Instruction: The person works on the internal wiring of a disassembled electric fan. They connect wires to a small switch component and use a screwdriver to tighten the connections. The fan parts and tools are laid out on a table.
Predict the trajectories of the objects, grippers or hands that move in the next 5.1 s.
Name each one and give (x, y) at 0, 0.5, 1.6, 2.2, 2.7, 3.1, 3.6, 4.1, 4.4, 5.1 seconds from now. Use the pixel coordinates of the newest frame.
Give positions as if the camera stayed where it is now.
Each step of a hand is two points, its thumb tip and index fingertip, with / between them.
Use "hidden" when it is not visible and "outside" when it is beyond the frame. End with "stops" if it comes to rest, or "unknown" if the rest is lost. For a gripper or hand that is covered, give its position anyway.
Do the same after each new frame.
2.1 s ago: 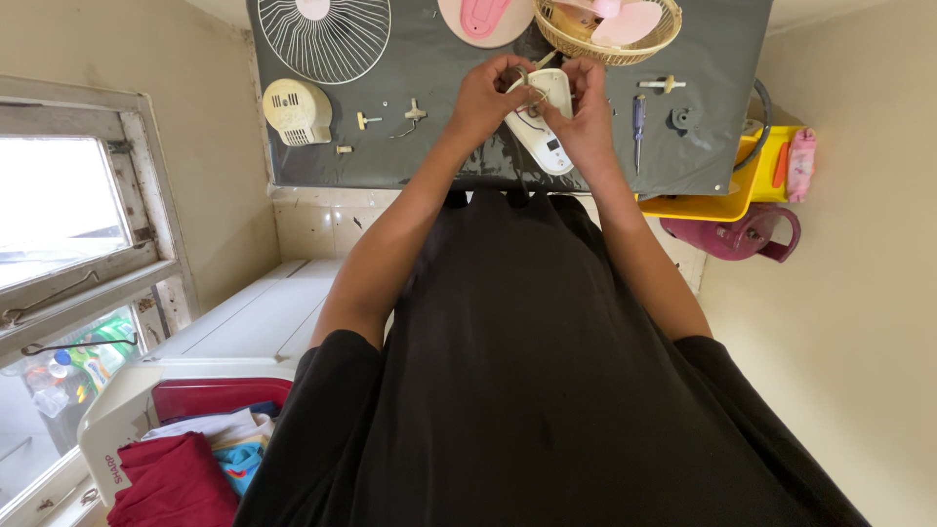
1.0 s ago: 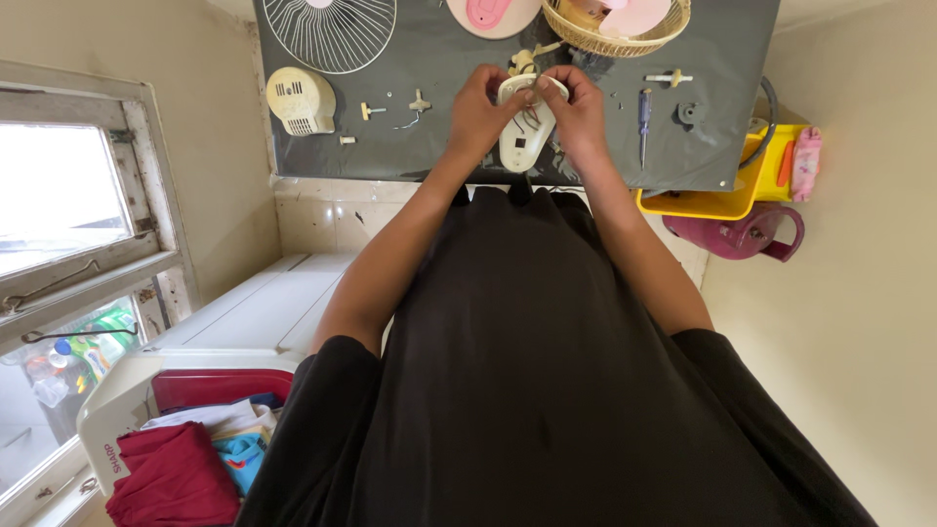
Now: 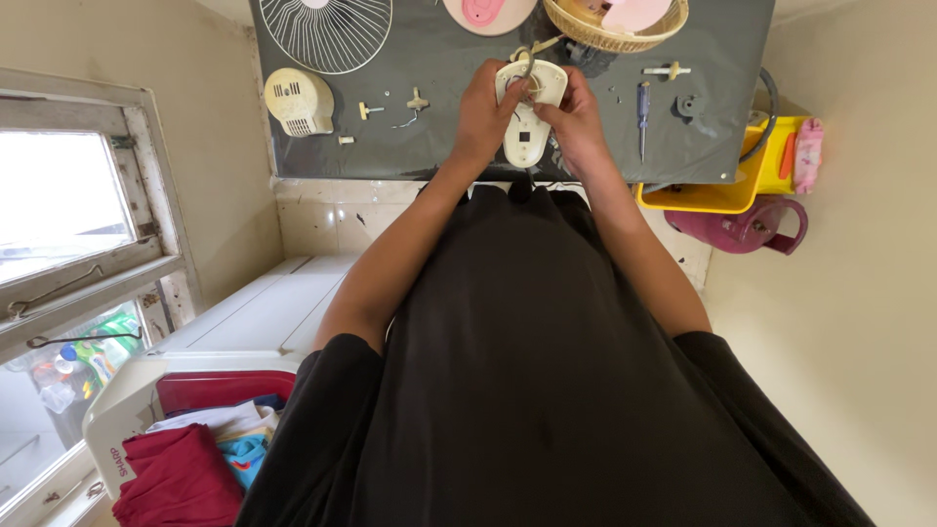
left hand: (524, 82)/(510, 73) (519, 71)/(506, 64) (521, 73)/(510, 70) (517, 75)/(504, 70) (516, 75)/(502, 70) (523, 85)/(509, 82) (529, 100)/(510, 79) (527, 98)/(509, 81) (527, 99)/(510, 81) (515, 101)/(508, 71)
right hand: (536, 107)/(544, 75) (539, 114)/(549, 98) (539, 107)/(545, 102) (538, 108)/(544, 108) (537, 100)/(546, 96) (538, 102)/(565, 87) (538, 107)/(565, 89) (535, 107)/(562, 88) (537, 109)/(561, 91) (529, 122)/(544, 106)

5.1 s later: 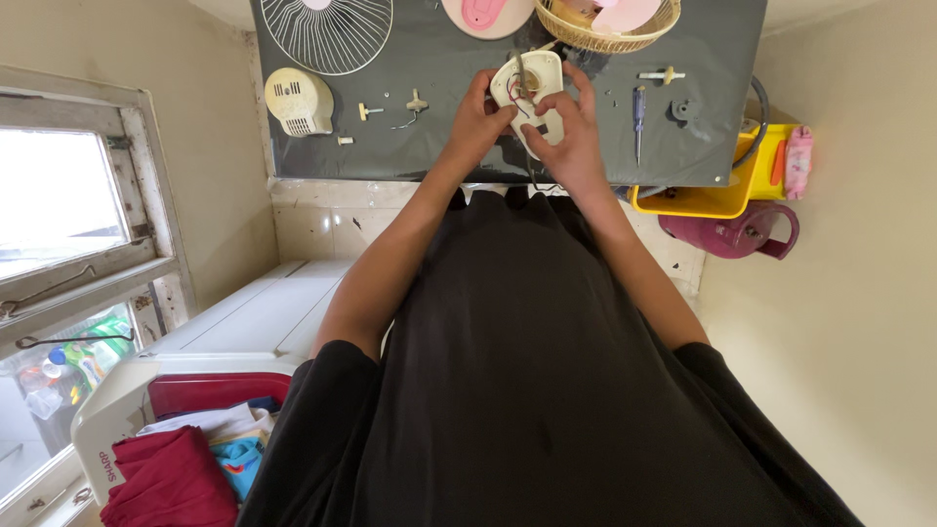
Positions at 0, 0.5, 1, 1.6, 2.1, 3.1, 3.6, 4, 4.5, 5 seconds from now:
right hand: (529, 128)/(543, 113) (537, 120)/(547, 119) (534, 121)/(544, 121) (536, 120)/(545, 120) (534, 117)/(541, 117) (539, 108)/(539, 93) (535, 115)/(539, 108) (532, 120)/(537, 112) (532, 121)/(537, 114) (532, 118)/(547, 104)

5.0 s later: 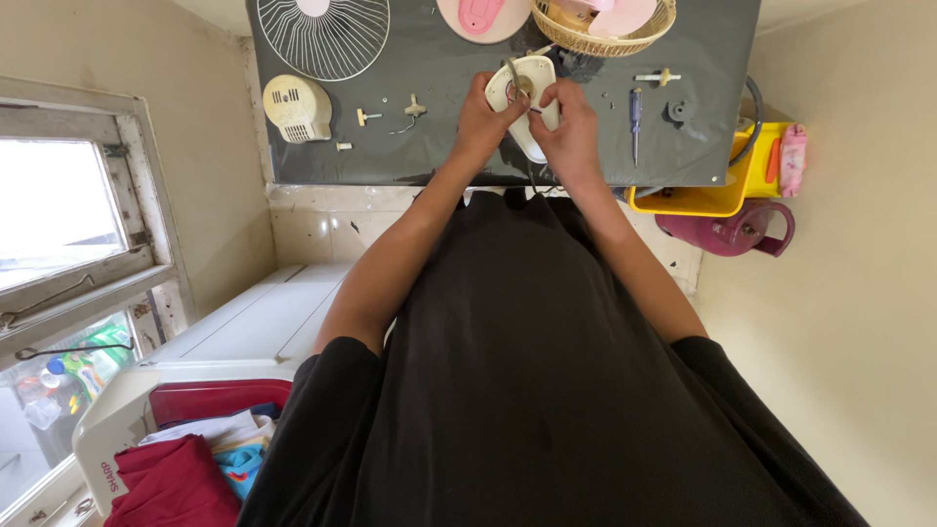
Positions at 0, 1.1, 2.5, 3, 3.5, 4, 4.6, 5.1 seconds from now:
cream plastic fan base with stand and wires: (524, 105) (521, 111) (518, 109) (512, 118) (508, 122) (502, 122) stops
left hand: (525, 101)/(503, 85) (520, 106)/(500, 83) (505, 118)/(495, 85) (500, 129)/(492, 96) (493, 131)/(486, 105) (485, 138)/(464, 98) (460, 141)/(447, 107) (475, 153)/(463, 117)
right hand: (533, 118)/(549, 103) (525, 118)/(538, 87) (532, 122)/(537, 103) (531, 126)/(536, 101) (531, 136)/(533, 112) (526, 133)/(534, 105) (533, 128)/(540, 102) (567, 138)/(569, 120)

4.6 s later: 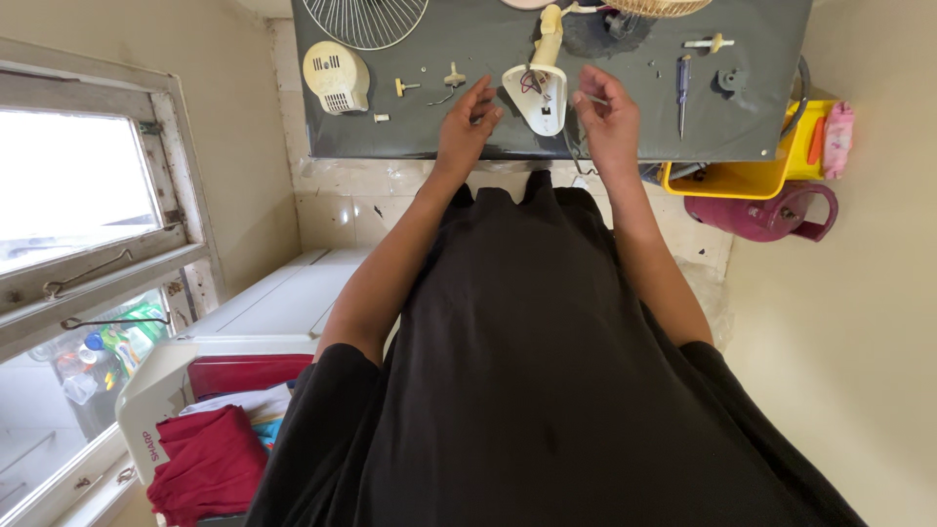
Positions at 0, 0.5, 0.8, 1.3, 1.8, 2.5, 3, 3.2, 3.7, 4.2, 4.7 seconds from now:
cream plastic fan base with stand and wires: (537, 91) (537, 91) (537, 91) (538, 86) (544, 79) (576, 50) (581, 45) (577, 46) (570, 50) (578, 52) (581, 54)
small brown and white switch: (574, 132) (574, 132) (574, 132) (620, 114) (613, 111) (630, 62) (598, 65) (589, 68) (622, 64) (595, 70) (603, 66)
left hand: (499, 113)/(485, 77) (512, 126)/(501, 88) (520, 126)/(506, 91) (532, 119)/(509, 85) (536, 99)/(533, 93) (562, 73)/(555, 63) (567, 73)/(558, 58) (563, 74)/(554, 59) (556, 76)/(547, 60) (565, 81)/(554, 62) (568, 83)/(559, 67)
right hand: (577, 97)/(585, 69) (611, 107)/(614, 88) (620, 120)/(620, 101) (605, 127)/(608, 106) (599, 123)/(601, 105) (605, 86)/(618, 54) (575, 93)/(588, 62) (578, 93)/(588, 65) (604, 82)/(615, 58) (576, 94)/(586, 75) (577, 87)/(591, 62)

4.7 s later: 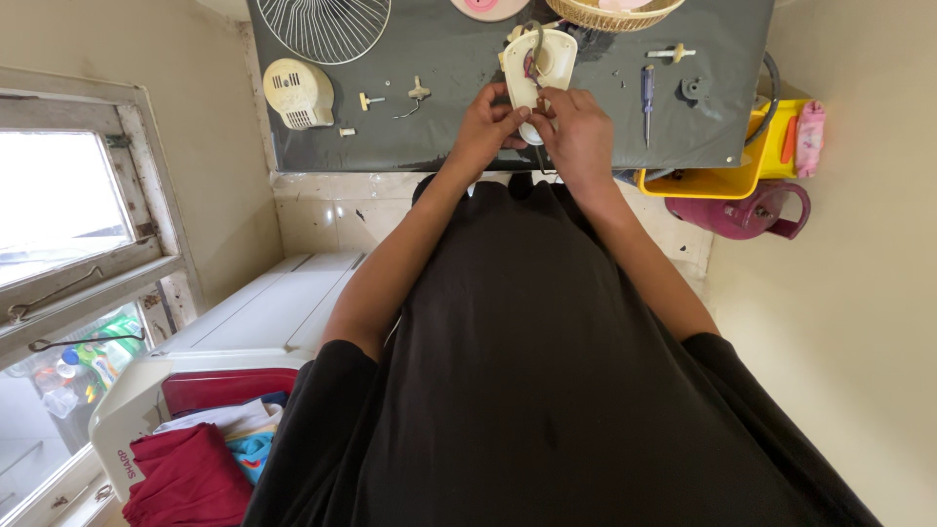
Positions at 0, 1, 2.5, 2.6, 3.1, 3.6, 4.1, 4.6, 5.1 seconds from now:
right hand: (531, 115)/(542, 92) (535, 126)/(536, 95) (534, 111)/(536, 94) (533, 111)/(535, 93) (541, 104)/(545, 92) (543, 107)/(548, 98) (533, 116)/(538, 104) (528, 110)/(541, 106) (546, 104)/(556, 102)

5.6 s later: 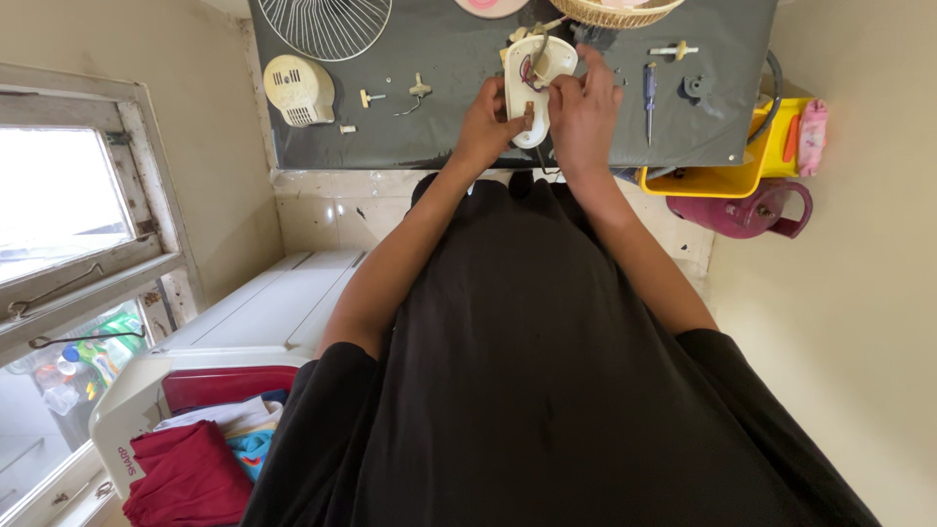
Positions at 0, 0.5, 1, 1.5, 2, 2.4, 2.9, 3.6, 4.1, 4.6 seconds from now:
cream plastic fan base with stand and wires: (536, 85) (534, 77) (529, 78) (533, 83) (532, 84) (529, 89) (527, 101) (527, 106) (522, 108) (518, 107)
left hand: (532, 118)/(515, 85) (529, 112)/(508, 82) (527, 109)/(507, 80) (528, 115)/(510, 85) (528, 115)/(510, 84) (525, 120)/(508, 91) (512, 127)/(504, 95) (514, 132)/(508, 104) (511, 137)/(503, 106) (504, 136)/(490, 96)
right hand: (552, 91)/(557, 82) (545, 108)/(551, 87) (534, 129)/(536, 91) (535, 125)/(533, 99) (537, 125)/(535, 98) (537, 127)/(535, 102) (538, 131)/(533, 110) stops

